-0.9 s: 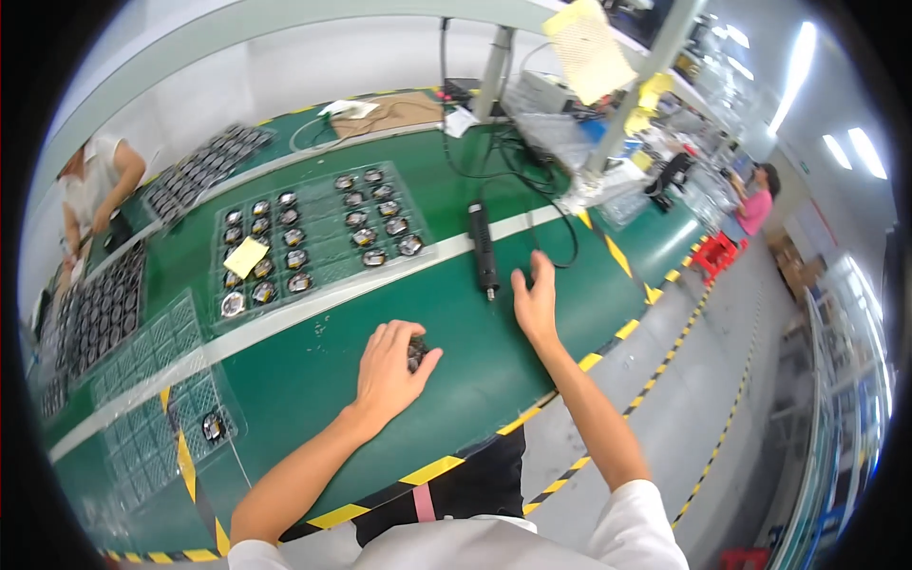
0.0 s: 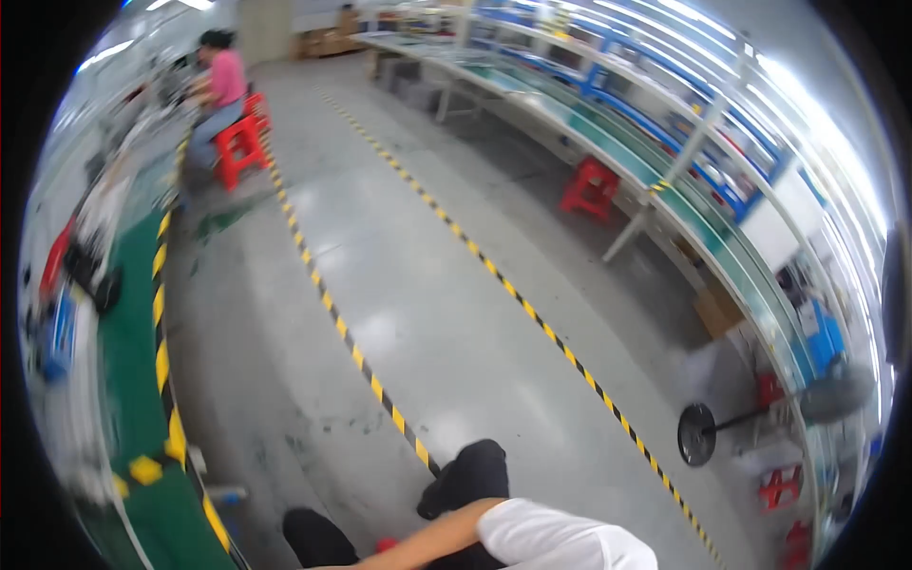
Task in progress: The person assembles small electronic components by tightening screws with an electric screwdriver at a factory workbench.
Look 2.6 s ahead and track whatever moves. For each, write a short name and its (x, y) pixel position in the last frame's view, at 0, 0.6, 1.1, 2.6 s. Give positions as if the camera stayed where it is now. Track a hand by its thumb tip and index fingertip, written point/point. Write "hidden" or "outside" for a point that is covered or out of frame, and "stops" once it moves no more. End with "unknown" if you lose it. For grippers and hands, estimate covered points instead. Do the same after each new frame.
right hand: outside (633, 355)/(629, 366) (598, 349)/(599, 346) (497, 107)/(493, 106)

